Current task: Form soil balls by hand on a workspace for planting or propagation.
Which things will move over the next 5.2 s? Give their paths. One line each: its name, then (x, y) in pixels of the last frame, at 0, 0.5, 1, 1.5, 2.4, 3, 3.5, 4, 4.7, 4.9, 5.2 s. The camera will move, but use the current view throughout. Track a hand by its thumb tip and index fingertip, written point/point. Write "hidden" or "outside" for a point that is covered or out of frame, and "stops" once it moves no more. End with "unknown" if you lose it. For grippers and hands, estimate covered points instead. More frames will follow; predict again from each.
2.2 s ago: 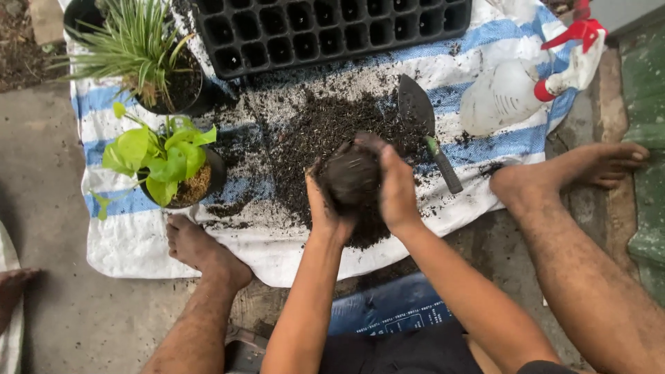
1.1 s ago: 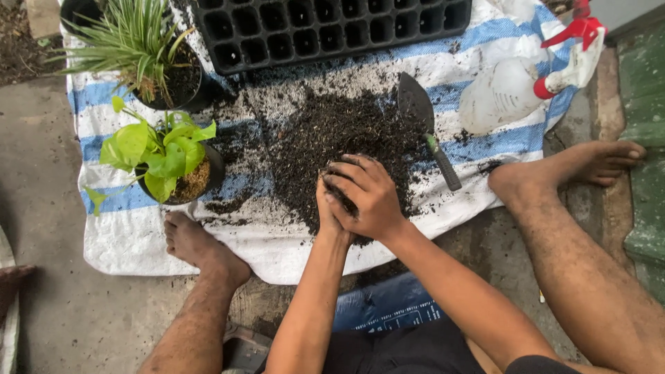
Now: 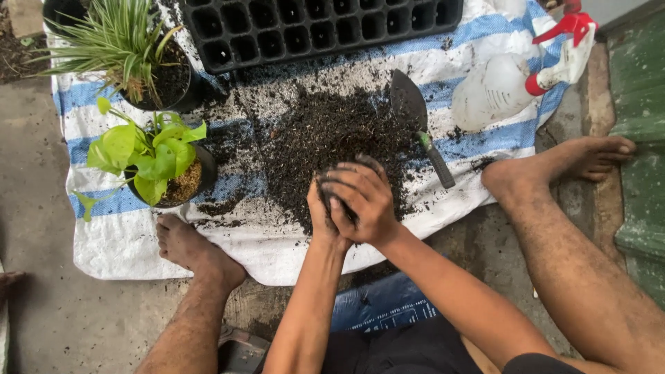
smooth dark soil ball: (344, 197) (374, 170) (346, 204) (352, 180) (335, 175) (347, 184) (339, 187) (345, 171) (325, 181) (350, 170) (428, 105)
left hand: (327, 168)/(341, 176) (330, 157)/(356, 152) (333, 173)/(338, 192) (308, 161)/(346, 147) (314, 155)/(339, 146) (324, 166)/(361, 162) (324, 156)/(345, 157) (306, 155)/(339, 140) (297, 165)/(317, 154) (311, 156)/(327, 149) (296, 163)/(284, 174)
right hand: (330, 200)/(323, 188) (399, 138)/(371, 136) (336, 202)/(330, 195) (386, 144)/(349, 144) (360, 158)/(335, 146) (351, 163)/(343, 176) (335, 175)/(326, 165) (389, 135)/(355, 129) (344, 162)/(337, 151) (356, 143)/(346, 146) (410, 84)/(453, 90)

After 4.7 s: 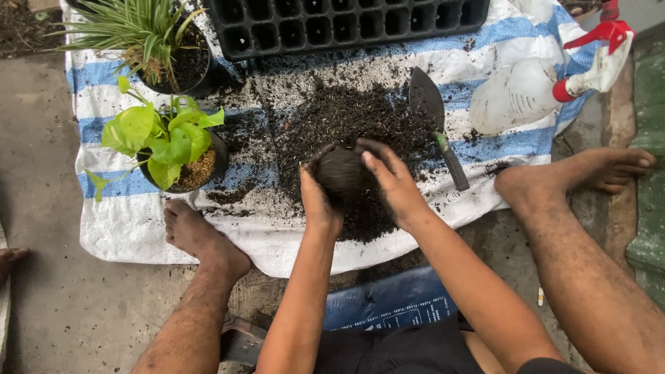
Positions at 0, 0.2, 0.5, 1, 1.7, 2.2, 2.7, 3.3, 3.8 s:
smooth dark soil ball: (341, 175) (369, 165) (449, 104) (454, 79) (464, 86) stops
crumbly dark soil clump: hidden hidden hidden hidden hidden hidden (356, 166) (357, 175) (358, 182)
left hand: (313, 156)/(334, 147) (329, 148)/(344, 142) (311, 154)/(297, 165) (295, 163)/(303, 168) (381, 219)/(336, 182) (373, 223)/(336, 184) (366, 219)/(334, 186) (341, 187)/(314, 161) (349, 176)/(350, 167)
right hand: (363, 155)/(355, 145) (378, 137)/(363, 140) (434, 81)/(475, 91) (439, 74)/(463, 62) (320, 161)/(327, 119) (330, 161)/(337, 131) (345, 182)/(350, 150) (375, 163)/(373, 144) (365, 171)/(358, 162)

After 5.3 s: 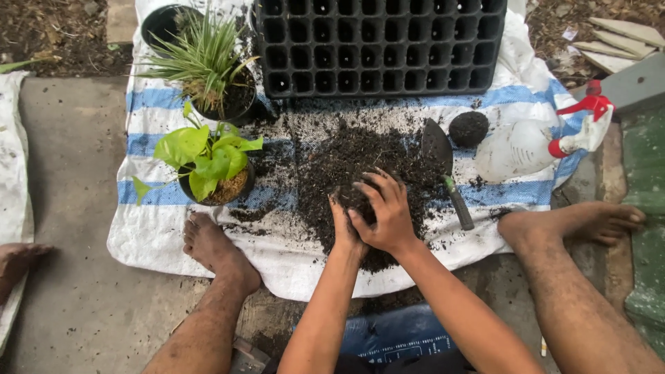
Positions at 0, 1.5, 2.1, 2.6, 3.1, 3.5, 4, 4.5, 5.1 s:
crumbly dark soil clump: (361, 205) (368, 218) (363, 195) (378, 181) (368, 199) (364, 211) (364, 191) (355, 189) hidden
left hand: (328, 179)/(360, 173) (334, 179)/(368, 173) (330, 168)/(365, 161) (363, 155)/(360, 150) (359, 172)/(379, 178) (351, 188)/(363, 194) (336, 191)/(337, 182) (339, 187)/(339, 173) (363, 245)/(329, 208)
right hand: (347, 210)/(354, 183) (356, 224)/(356, 214) (389, 190)/(391, 159) (396, 181)/(386, 168) (363, 197)/(358, 179) (362, 204)/(351, 206) (387, 177)/(380, 170) (339, 192)/(354, 169) (407, 211)/(417, 191)

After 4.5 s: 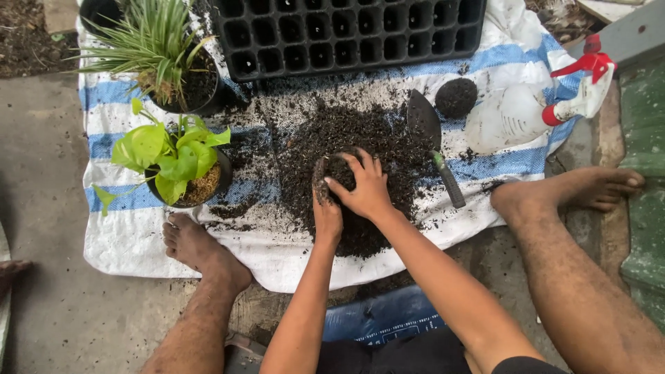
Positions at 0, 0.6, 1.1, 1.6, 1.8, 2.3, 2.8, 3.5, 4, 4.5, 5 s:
left hand: (322, 178)/(323, 161) (355, 234)/(316, 199) (378, 237)/(335, 192) (327, 247)/(305, 199) (314, 255)/(298, 217) (340, 291)/(338, 262) (331, 284)/(329, 268) (332, 289)/(325, 280) (328, 287)/(326, 273) (328, 288)/(332, 267) (327, 286)/(324, 272)
right hand: (324, 182)/(338, 154) (398, 195)/(408, 173) (367, 198)/(374, 179) (385, 254)/(389, 193) (389, 250)/(394, 217) (386, 265)/(384, 251) (376, 228)/(382, 201) (370, 241)/(403, 224) (335, 234)/(367, 231) (353, 182)/(360, 181) (331, 261)/(324, 253)

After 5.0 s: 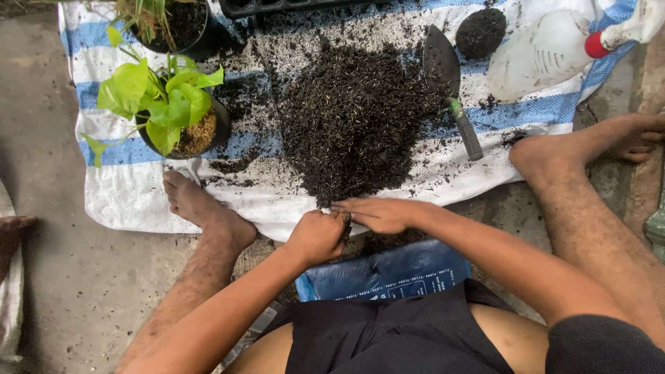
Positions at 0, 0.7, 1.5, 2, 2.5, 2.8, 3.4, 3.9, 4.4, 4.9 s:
crumbly dark soil clump: hidden hidden hidden hidden (410, 103) (436, 107) (440, 92) (451, 75) (430, 65) (384, 93)
left hand: (338, 242)/(335, 229) (342, 247)/(334, 238) (358, 168)/(313, 116) (342, 179)/(320, 127) (384, 185)/(357, 110) (404, 172)/(381, 121) (368, 116)/(351, 105) (371, 91)/(340, 95) (352, 60)/(385, 100) (346, 38)/(403, 71)
right hand: (344, 215)/(336, 208) (329, 196)/(321, 201) (348, 146)/(371, 79) (348, 159)/(346, 123) (402, 144)/(401, 95) (428, 146)/(426, 95) (421, 133)/(424, 89) (427, 106)/(433, 61) (392, 94)/(417, 50) (378, 110)/(376, 56)

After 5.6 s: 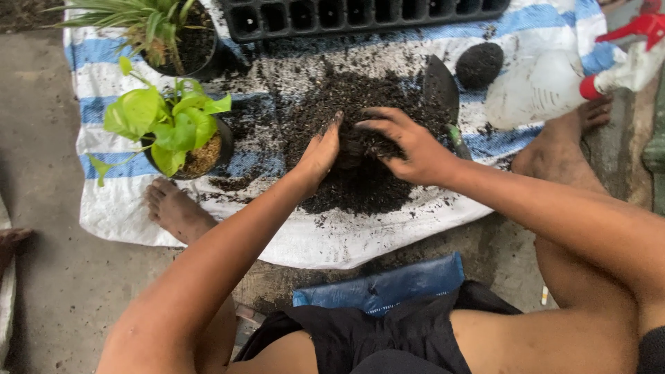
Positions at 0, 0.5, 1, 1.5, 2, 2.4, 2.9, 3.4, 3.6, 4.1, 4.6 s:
crumbly dark soil clump: (359, 142) (362, 140) (364, 139) (363, 136) (353, 121) (353, 126) (379, 162) (378, 163) (369, 170) (385, 181) (358, 160)
left hand: (343, 109)/(323, 133) (340, 171)/(305, 128) (350, 134)/(321, 143) (352, 123)/(337, 139) (337, 108)/(334, 122) (351, 106)/(355, 117) (375, 134)/(388, 140) (361, 143)/(382, 148) (357, 145)/(380, 151) (357, 154)/(382, 157) (317, 141)/(350, 127)
right hand: (378, 153)/(362, 124) (389, 173)/(401, 107) (352, 151)/(375, 122) (356, 123)/(373, 122) (359, 113)/(351, 95) (348, 118)/(341, 99) (365, 180)/(361, 150) (369, 185)/(352, 152) (362, 199)/(348, 175) (375, 208)/(368, 191) (356, 157)/(342, 101)

